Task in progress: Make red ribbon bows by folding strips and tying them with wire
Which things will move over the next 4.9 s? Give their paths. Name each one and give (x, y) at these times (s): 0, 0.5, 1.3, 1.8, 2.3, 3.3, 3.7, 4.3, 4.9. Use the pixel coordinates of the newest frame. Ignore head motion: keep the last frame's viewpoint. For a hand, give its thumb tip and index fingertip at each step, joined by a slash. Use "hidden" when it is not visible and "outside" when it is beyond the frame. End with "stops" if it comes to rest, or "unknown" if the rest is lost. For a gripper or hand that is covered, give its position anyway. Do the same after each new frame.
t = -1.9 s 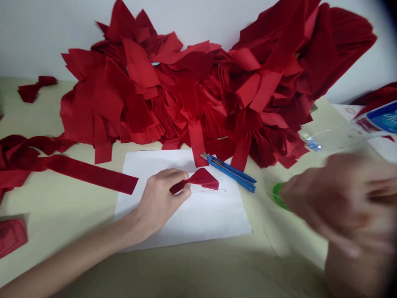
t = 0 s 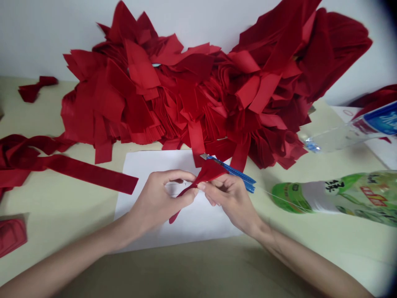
red ribbon bow: (196, 183) (195, 182) (192, 179) (192, 182) (191, 180) (194, 184) (194, 182) (193, 180) (200, 205)
left hand: (194, 188)/(198, 187) (194, 185)/(197, 186) (193, 182)/(195, 180) (193, 183)/(195, 185) (192, 181)/(192, 181) (197, 188)/(196, 182) (193, 182)/(195, 184) (194, 178)/(195, 183) (201, 204)/(203, 218)
right hand: (198, 185)/(219, 203) (198, 183)/(217, 203) (189, 197)/(195, 184) (193, 188)/(198, 194) (198, 187)/(197, 196) (199, 180)/(201, 190) (196, 183)/(202, 195) (196, 183)/(199, 192) (202, 192)/(205, 201)

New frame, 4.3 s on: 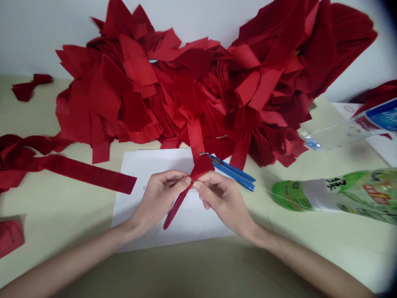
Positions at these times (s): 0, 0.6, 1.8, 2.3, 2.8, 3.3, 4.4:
red ribbon bow: (192, 180) (200, 205) (193, 222) (193, 190) (191, 188) (192, 199) (192, 192)
left hand: (193, 177)/(194, 183) (200, 204)/(202, 218) (191, 218)/(189, 226) (195, 191)/(193, 203) (193, 188)/(194, 198) (181, 210)/(177, 222) (188, 201)/(188, 213)
right hand: (196, 182)/(198, 192) (201, 191)/(204, 201) (194, 203)/(195, 213) (199, 193)/(201, 203) (201, 195)/(199, 204) (195, 209)/(193, 216) (197, 203)/(197, 215)

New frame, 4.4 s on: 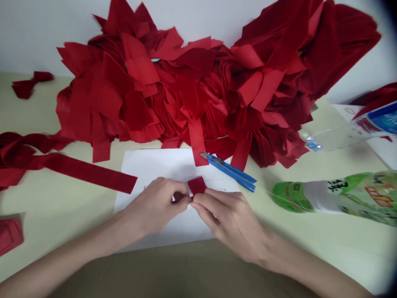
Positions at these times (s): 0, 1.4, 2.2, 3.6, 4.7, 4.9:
red ribbon bow: (193, 192) (191, 180) (202, 226) (194, 197) stops
left hand: (189, 201)/(189, 213) (188, 182)/(190, 187) (198, 221)/(200, 230) (192, 196)/(194, 200) (188, 198)/(192, 199) (188, 198)/(191, 199)
right hand: (198, 203)/(198, 215) (201, 196)/(198, 199) (196, 190)/(198, 194) (197, 199)/(196, 203) (196, 197)/(198, 206) (196, 198)/(198, 206)

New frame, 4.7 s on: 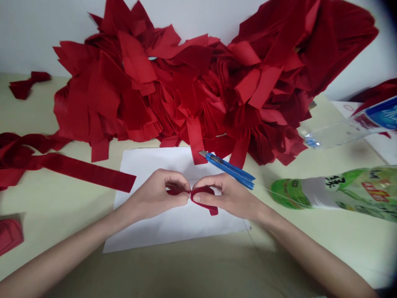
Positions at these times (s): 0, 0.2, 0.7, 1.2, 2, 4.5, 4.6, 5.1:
red ribbon bow: (191, 195) (191, 194) (193, 191) (190, 184) (183, 186) hidden hidden hidden
long red ribbon strip: (76, 167) (76, 167) (76, 167) (76, 167) (76, 167) (119, 213) hidden (190, 207)
left hand: (187, 196)/(190, 197) (187, 196)/(190, 197) (182, 196)/(181, 198) (163, 190)/(165, 187) (148, 191)/(147, 182) (136, 205)/(128, 203) (169, 221)/(166, 215) (131, 178)/(128, 184)
right hand: (194, 195)/(197, 203) (194, 195)/(197, 204) (197, 192)/(197, 195) (216, 181)/(217, 181) (217, 178)/(217, 176) (222, 227)/(237, 174) (195, 220)/(184, 183) (286, 216)/(283, 212)

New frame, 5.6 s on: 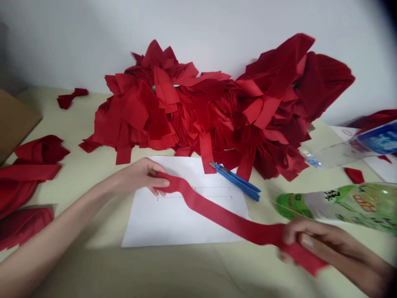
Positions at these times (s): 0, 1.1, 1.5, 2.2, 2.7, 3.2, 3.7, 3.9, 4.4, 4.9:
long red ribbon strip: (226, 219) (200, 195) (195, 201) (195, 199) (199, 200) (197, 201) (198, 190) (198, 188) (194, 192) (196, 217)
left hand: (171, 182)/(171, 187) (192, 188)/(194, 195) (190, 194)/(198, 201) (189, 202)/(203, 202) (197, 209)/(197, 211) (192, 205)/(205, 211) (156, 180)/(168, 181) (160, 185)/(171, 182) (153, 190)/(162, 189) (194, 222)/(187, 220)
right hand: (291, 240)/(274, 237) (213, 194)/(199, 178) (201, 195)/(213, 214) (200, 193)/(207, 205) (200, 190)/(207, 201) (201, 209)/(210, 212) (239, 196)/(231, 194) (241, 189)/(237, 185) (234, 189)/(241, 198) (202, 237)/(201, 207)

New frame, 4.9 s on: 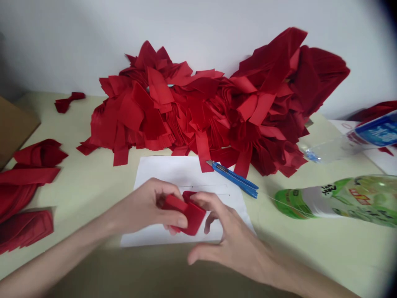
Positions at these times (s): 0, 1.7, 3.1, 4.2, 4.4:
long red ribbon strip: (189, 214) (192, 196) (203, 195) stops
right hand: (197, 234)/(196, 204) (251, 192)/(255, 181) (244, 192)/(246, 181) (240, 193)/(242, 182) (240, 193)/(241, 182)

